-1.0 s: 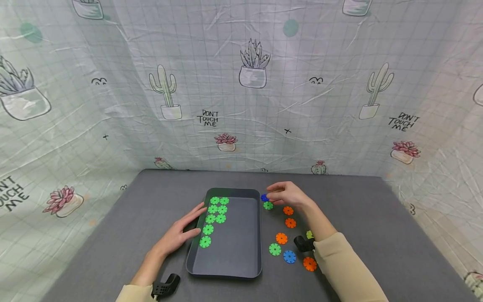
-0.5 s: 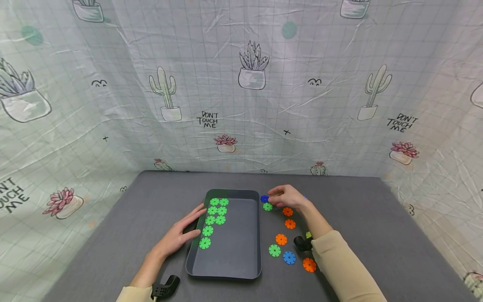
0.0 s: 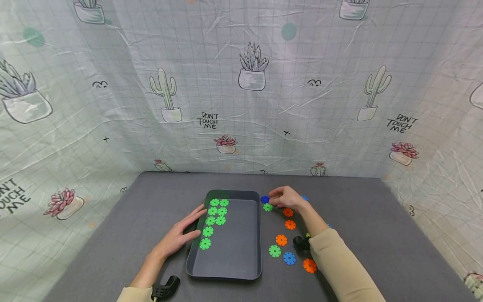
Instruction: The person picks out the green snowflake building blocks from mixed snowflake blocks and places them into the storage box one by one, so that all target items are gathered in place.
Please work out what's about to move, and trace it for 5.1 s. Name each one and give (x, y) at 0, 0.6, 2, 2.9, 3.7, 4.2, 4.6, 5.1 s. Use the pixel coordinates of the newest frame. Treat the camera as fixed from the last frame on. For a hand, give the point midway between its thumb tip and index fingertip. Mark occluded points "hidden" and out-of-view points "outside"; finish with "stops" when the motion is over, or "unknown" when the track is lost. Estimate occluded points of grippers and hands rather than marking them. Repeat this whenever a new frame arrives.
green snowflake block: (268, 207) (268, 207) (268, 205) (248, 199) (220, 206) (215, 215) (218, 225) (219, 231)
right hand: (268, 200) (267, 205) (266, 205) (247, 198) (220, 205) (215, 215) (217, 224) (219, 228)

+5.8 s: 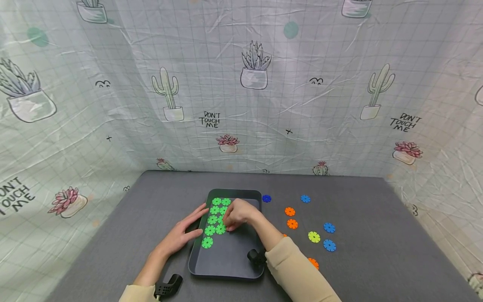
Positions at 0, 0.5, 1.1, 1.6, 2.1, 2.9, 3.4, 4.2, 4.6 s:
right hand: (222, 225) (222, 218) (231, 206) (249, 208) (264, 217) (270, 239) (271, 244) (272, 251) (273, 253)

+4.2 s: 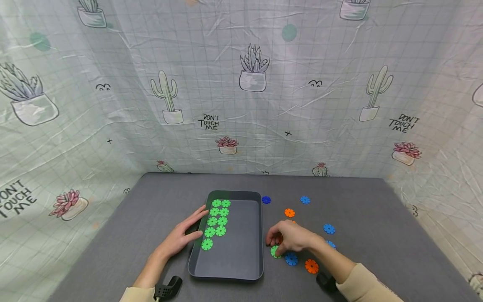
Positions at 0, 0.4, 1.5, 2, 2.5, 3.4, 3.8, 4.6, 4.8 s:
green snowflake block: (276, 252) (277, 252) (271, 234) (265, 225) (251, 222) (222, 222) (215, 222) (215, 232) (217, 236)
right hand: (271, 253) (272, 254) (268, 233) (263, 223) (250, 221) (222, 220) (214, 220) (215, 232) (217, 235)

